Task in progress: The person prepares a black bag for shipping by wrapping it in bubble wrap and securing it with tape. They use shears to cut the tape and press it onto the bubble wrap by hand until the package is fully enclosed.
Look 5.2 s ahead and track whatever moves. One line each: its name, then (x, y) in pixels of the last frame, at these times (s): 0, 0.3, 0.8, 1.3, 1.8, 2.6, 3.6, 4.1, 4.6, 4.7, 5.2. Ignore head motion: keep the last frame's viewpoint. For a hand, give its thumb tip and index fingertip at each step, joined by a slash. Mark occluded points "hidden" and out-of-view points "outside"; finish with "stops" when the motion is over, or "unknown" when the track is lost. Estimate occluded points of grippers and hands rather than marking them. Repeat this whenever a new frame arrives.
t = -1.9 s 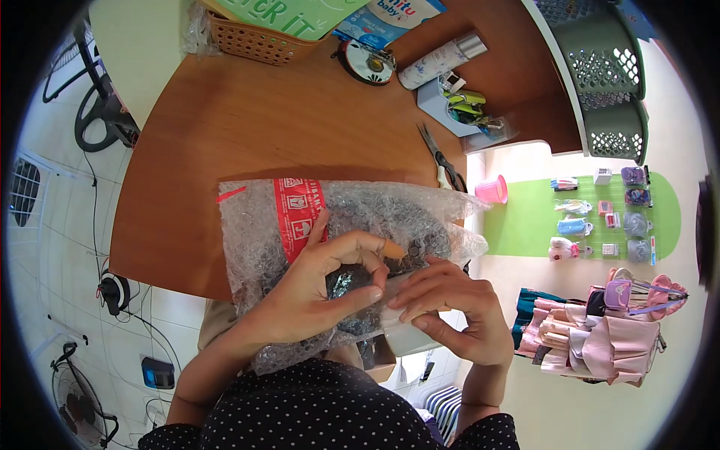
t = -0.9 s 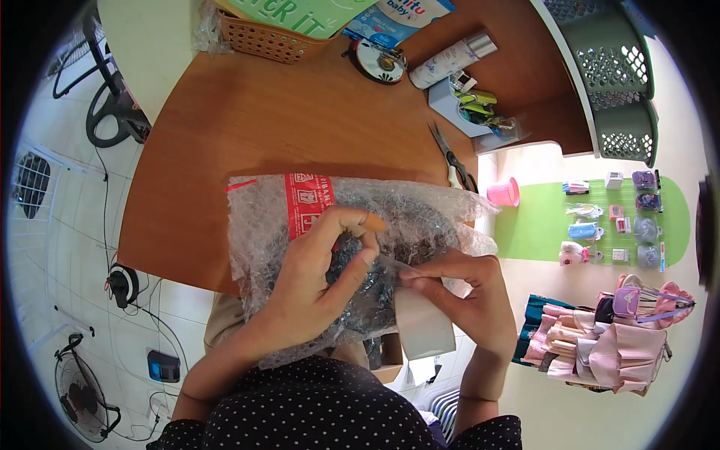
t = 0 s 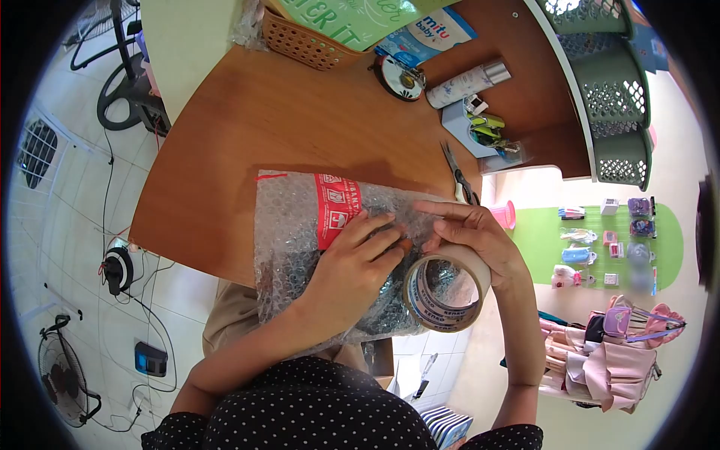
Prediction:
black bag in bubble wrap: (360, 253) (353, 254) (352, 254) (349, 252) (360, 255) (387, 256) (383, 250) (375, 249) (383, 246) (386, 247) (405, 239)
roll of clear packing tape: (447, 289) (444, 280) (449, 282) (449, 259) (466, 330) (429, 291) (446, 289) (443, 291) (449, 286) (447, 289) (450, 283)
left hand: (380, 262)/(403, 246) (379, 266)/(403, 246) (387, 267)/(395, 246) (386, 267)/(392, 246) (392, 270)/(397, 235) (379, 246)/(384, 210) (378, 259)/(374, 195) (374, 279)/(397, 239) (390, 291)/(401, 244) (391, 292)/(403, 246) (383, 296)/(409, 237)
right hand: (436, 224)/(417, 208) (438, 222)/(421, 210) (442, 217)/(436, 206) (450, 187)/(435, 167) (495, 273)/(462, 219) (456, 221)/(415, 169) (416, 233)/(406, 237) (407, 232)/(404, 242) (428, 298)/(414, 247) (427, 308)/(420, 243) (442, 313)/(464, 265)

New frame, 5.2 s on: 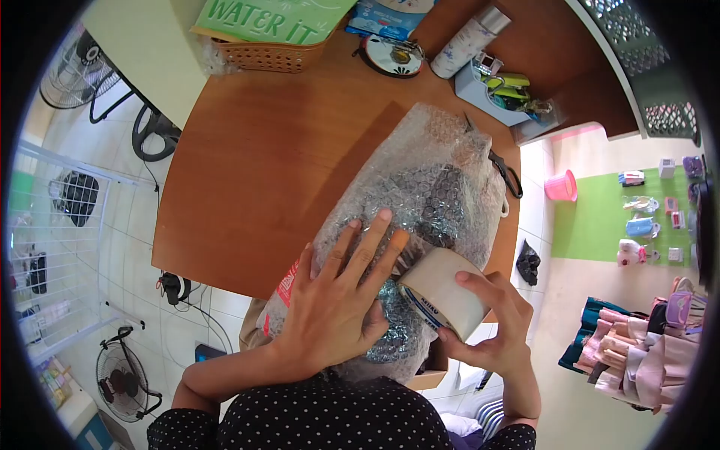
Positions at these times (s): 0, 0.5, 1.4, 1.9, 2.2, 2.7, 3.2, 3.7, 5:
black bag in bubble wrap: (391, 242) (412, 244) (439, 259) (449, 262) (457, 273) (438, 264) (401, 222) (280, 223) (274, 199)
roll of clear packing tape: (444, 295) (471, 312) (485, 327) (481, 318) (475, 311) (475, 305) (586, 229) (243, 114) (326, 197)
left hand: (370, 307)/(394, 239) (380, 310)/(419, 242) (377, 306)/(419, 236) (428, 311)/(443, 230) (427, 328)/(467, 259) (391, 325)/(432, 303) (361, 282)/(381, 241) (185, 289)/(144, 248) (353, 258)/(268, 183)
right hand: (439, 328)/(458, 273) (460, 342)/(464, 289) (475, 348)/(487, 318) (468, 330)/(496, 304) (464, 320)/(494, 292) (469, 311)/(496, 293) (580, 253)/(607, 199) (237, 118)/(247, 68) (354, 237)/(341, 169)

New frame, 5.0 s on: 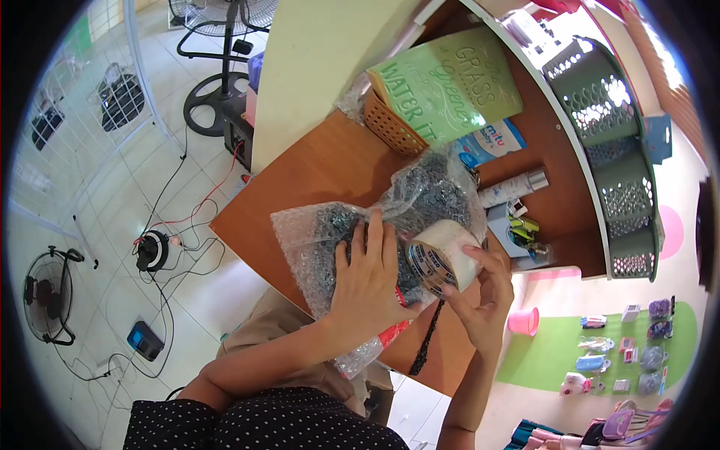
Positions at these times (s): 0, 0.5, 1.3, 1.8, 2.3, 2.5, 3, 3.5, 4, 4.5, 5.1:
black bag in bubble wrap: (382, 242) (391, 254) (404, 244) (445, 262) (399, 251) (408, 242) (354, 227) (372, 228) (374, 226) (425, 257) (384, 260)
roll of clear packing tape: (443, 258) (456, 313) (442, 324) (502, 300) (449, 305) (483, 294) (409, 167) (390, 189) (417, 222) (442, 258) (404, 300)
left hand: (414, 305)/(389, 230) (410, 303)/(390, 233) (412, 323)/(448, 265) (444, 274)/(503, 203) (396, 242)/(429, 137) (404, 222)/(428, 112) (316, 188)/(313, 152) (354, 244)/(304, 172) (348, 239)/(354, 174) (432, 306)/(424, 262) (403, 340)/(396, 303)
right hand: (445, 287)/(465, 247) (448, 326)/(459, 295) (435, 330)/(457, 305) (492, 317)/(527, 286) (447, 308)/(450, 272) (475, 324)/(496, 281) (406, 188)/(430, 134) (397, 214)/(421, 168) (417, 250)/(432, 205) (462, 304)/(492, 248) (424, 280)/(436, 244)

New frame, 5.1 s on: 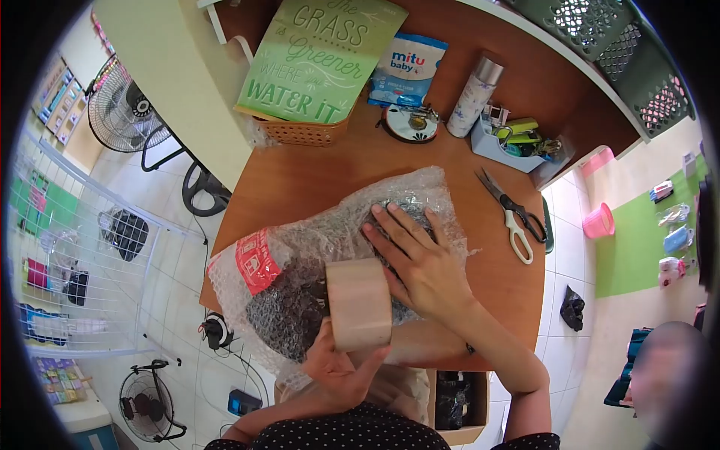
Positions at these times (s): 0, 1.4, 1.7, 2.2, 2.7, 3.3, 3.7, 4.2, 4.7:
roll of clear packing tape: (359, 304) (321, 290) (311, 300) (311, 302) (316, 308) (322, 310) stops
black and white shears: (511, 213) (511, 213) (509, 212) (540, 219) (466, 297) (441, 285) (429, 279) (413, 278) (527, 226)
left hand: (378, 346)/(348, 312) (352, 339)/(283, 258) (339, 348)/(285, 240) (335, 354)/(298, 250) (326, 359)/(303, 258) (321, 360)/(302, 257) (315, 357)/(296, 259) stops
right hand: (383, 269)/(369, 227) (486, 217)/(494, 176) (521, 243)/(529, 227) (539, 276)/(533, 262) (496, 339)/(497, 320) (473, 324)/(470, 313) (450, 324)/(452, 304) (436, 322)/(453, 306) (517, 240)/(531, 247)

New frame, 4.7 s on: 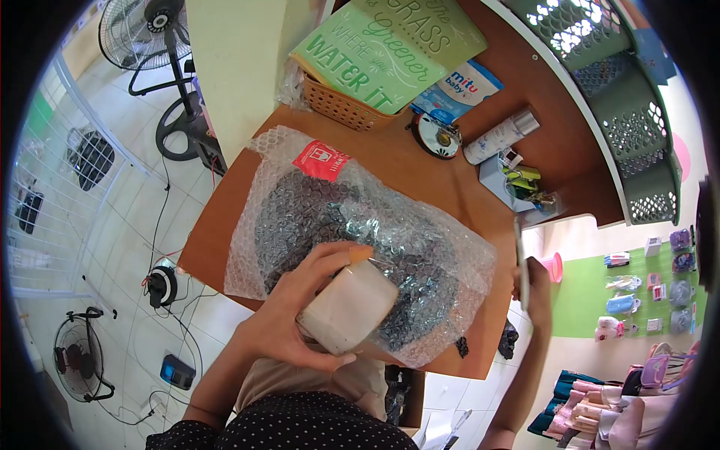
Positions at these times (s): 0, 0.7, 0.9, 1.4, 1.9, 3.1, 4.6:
black bag in bubble wrap: (358, 245) (358, 245) (358, 245) (358, 245) (358, 245) (386, 258) (346, 237)
roll of clear packing tape: (348, 306) (356, 319) (364, 318) (371, 139) (412, 20) stops
black and white shears: (522, 261) (488, 244) stops
left hand: (351, 356)/(367, 254) (356, 362)/(375, 273) (357, 367)/(360, 265) (409, 220)/(352, 52) (444, 42)/outside (325, 218)/(307, 199) (302, 190)/(307, 177)
right hand: (512, 270)/(517, 278) (399, 285)/(400, 261) (381, 281)/(382, 273) (521, 19)/(519, 22) outside (416, 255)/(424, 200) (520, 311)/(521, 315)

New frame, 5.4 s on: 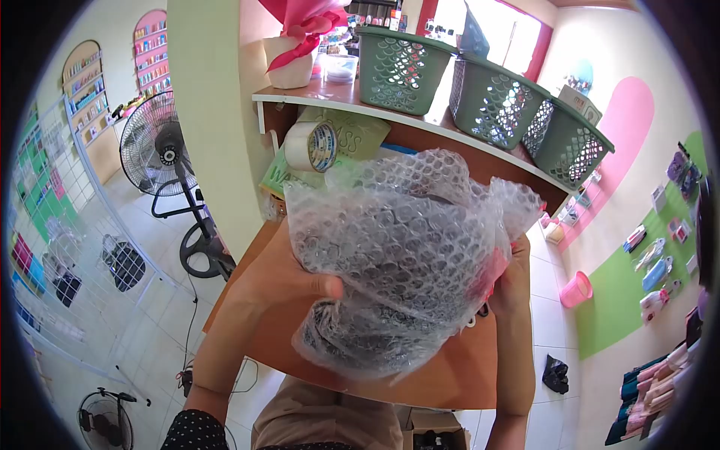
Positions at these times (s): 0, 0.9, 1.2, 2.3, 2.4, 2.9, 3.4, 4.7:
black bag in bubble wrap: (399, 259) (376, 300) (352, 310) (342, 290) (333, 288) (405, 260) (401, 279) (389, 273)
left hand: (337, 286)/(340, 190) (374, 222)/(394, 224) (378, 221)/(391, 232) (319, 196)/(341, 200) (306, 192)/(330, 197) (359, 237)/(370, 211) (388, 285)/(402, 266) (420, 248)/(415, 240)
right hand: (492, 233)/(479, 215) (435, 299)/(422, 249) (400, 316)/(393, 269) (442, 271)/(466, 214) (456, 270)/(474, 236) (479, 237)/(477, 221) (448, 266)/(426, 245) (432, 249)/(429, 234)

